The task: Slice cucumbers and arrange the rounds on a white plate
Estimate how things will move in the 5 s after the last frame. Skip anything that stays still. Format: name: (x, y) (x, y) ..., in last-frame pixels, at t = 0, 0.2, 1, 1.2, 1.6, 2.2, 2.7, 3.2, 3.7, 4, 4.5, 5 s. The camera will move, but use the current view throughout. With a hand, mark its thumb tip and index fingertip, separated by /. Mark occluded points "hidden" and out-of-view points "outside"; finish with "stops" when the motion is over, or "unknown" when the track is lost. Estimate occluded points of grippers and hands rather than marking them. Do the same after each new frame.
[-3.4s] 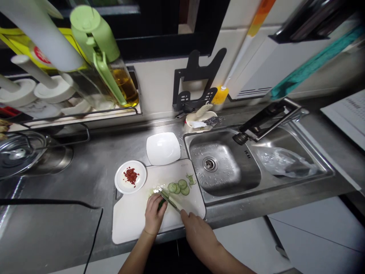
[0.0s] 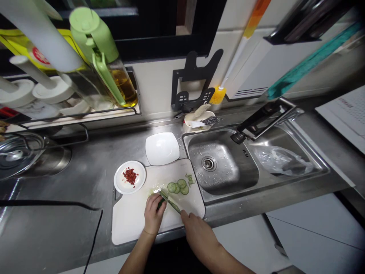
kitchen knife: (175, 205) (174, 205) (170, 199) (168, 198) (165, 195) (178, 198) (177, 209) (177, 208) (174, 206) (173, 204) (172, 203) (169, 199)

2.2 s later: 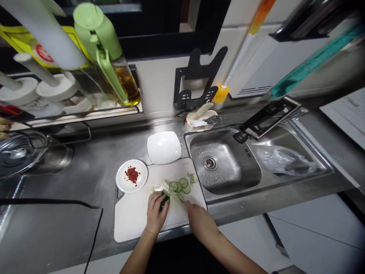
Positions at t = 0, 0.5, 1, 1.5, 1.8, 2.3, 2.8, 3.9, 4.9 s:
kitchen knife: (180, 197) (179, 208) (179, 207) (176, 205) (175, 203) (174, 202) (171, 198) (170, 194) (187, 199)
dark green cucumber piece: (163, 201) (163, 201) (162, 202) (162, 202) (162, 202) (162, 202) (162, 202) (164, 199) (123, 210)
left hand: (166, 201)/(165, 195) (165, 201)/(165, 197) (165, 201)/(165, 197) (165, 201)/(164, 197) (165, 201)/(165, 197) (165, 201)/(165, 197) (165, 201)/(165, 196) (164, 202)/(163, 195) (131, 208)/(116, 202)
right hand: (196, 213)/(186, 205) (200, 224)/(188, 218) (199, 224)/(187, 217) (195, 220)/(185, 215) (192, 218)/(184, 216) (189, 215)/(181, 212) (186, 212)/(179, 209) (185, 208)/(177, 201) (200, 211)/(193, 201)

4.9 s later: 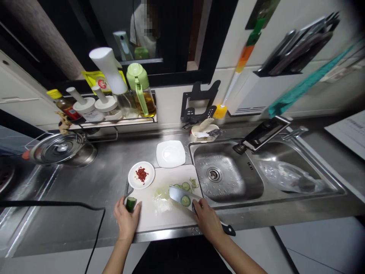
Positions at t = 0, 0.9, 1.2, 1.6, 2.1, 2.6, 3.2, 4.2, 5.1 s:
kitchen knife: (188, 200) (195, 214) (195, 218) (194, 218) (190, 217) (185, 214) (172, 207) (170, 208) (182, 219)
cucumber slice: hidden (180, 190) (178, 189) (178, 189) (162, 195) stops
left hand: (138, 202)/(126, 195) (181, 192)/(183, 187) (177, 190)/(179, 184) (177, 189)/(178, 189) (162, 193)/(164, 188) (158, 198)/(157, 191) (158, 197)/(158, 190) (158, 197)/(158, 190) (156, 191)/(156, 190)
right hand: (199, 212)/(193, 203) (210, 224)/(202, 218) (212, 234)/(201, 224) (210, 235)/(200, 227) (205, 228)/(196, 224) (198, 223)/(191, 220) (184, 220)/(177, 210) (180, 223)/(175, 209) (201, 238)/(190, 226)

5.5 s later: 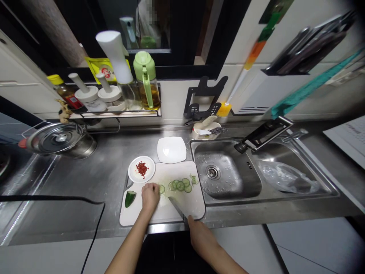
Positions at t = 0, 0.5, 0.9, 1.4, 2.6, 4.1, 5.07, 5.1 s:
kitchen knife: (181, 212) (181, 212) (182, 211) (182, 212) (179, 205) (184, 212) stops
cucumber slice: (161, 189) (155, 186) (153, 187) (153, 187) (153, 187) hidden hidden hidden
cucumber slice: hidden hidden (172, 186) (172, 187) (168, 193) (158, 187) (154, 187) (154, 187)
left hand: (156, 186)/(158, 188) (150, 185)/(151, 182) (169, 183)/(173, 178) (168, 186)/(171, 186) (163, 191)/(166, 192) (153, 187)/(154, 189) (176, 187)/(176, 185) (177, 188)/(177, 185)
right hand: (200, 232)/(189, 221) (200, 231)/(189, 219) (200, 231)/(189, 217) (199, 230)/(189, 218) (193, 220)/(185, 210) (204, 232)/(192, 216) stops

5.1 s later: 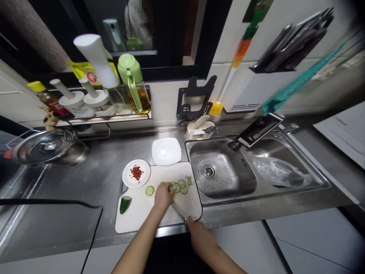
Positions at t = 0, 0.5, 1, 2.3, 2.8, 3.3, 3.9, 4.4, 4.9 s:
kitchen knife: (182, 215) (183, 215) (183, 213) (175, 206) (173, 204) (178, 212) (180, 214) stops
cucumber slice: (173, 187) (173, 187) (165, 193) (164, 194) (164, 194) (164, 195) (161, 193) (151, 190) (149, 190)
left hand: (172, 190)/(172, 187) (171, 190)/(173, 190) (163, 190)/(165, 187) (159, 194)/(161, 195) (159, 193)/(161, 195) (160, 194)/(162, 196) (158, 191)/(159, 194) (147, 188)/(147, 189) (165, 188)/(164, 187)
right hand: (199, 233)/(189, 219) (200, 233)/(189, 218) (203, 231)/(191, 217) (189, 221)/(181, 212) (186, 221)/(178, 212) (193, 231)/(184, 217) (201, 235)/(189, 219) stops

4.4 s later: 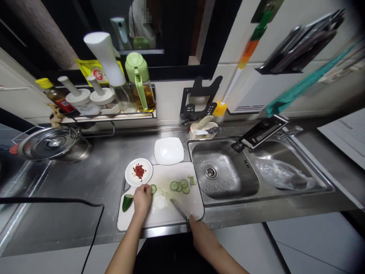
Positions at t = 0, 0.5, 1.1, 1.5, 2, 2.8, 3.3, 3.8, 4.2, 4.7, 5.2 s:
kitchen knife: (182, 212) (183, 213) (184, 213) (184, 213) (182, 209) (178, 204) (180, 209) (184, 212) stops
cucumber slice: hidden hidden (173, 186) (171, 189) (168, 194) (168, 193) (168, 194) (168, 194) (155, 189) stops
left hand: (149, 187)/(149, 188) (167, 188)/(166, 187) (170, 187)/(172, 188) (167, 189)/(169, 188) (163, 193)/(165, 196) (163, 192)/(165, 195) (163, 192)/(165, 196) (164, 191)/(166, 195) (150, 189)/(151, 190) (148, 189)/(149, 188) (172, 185)/(172, 183)

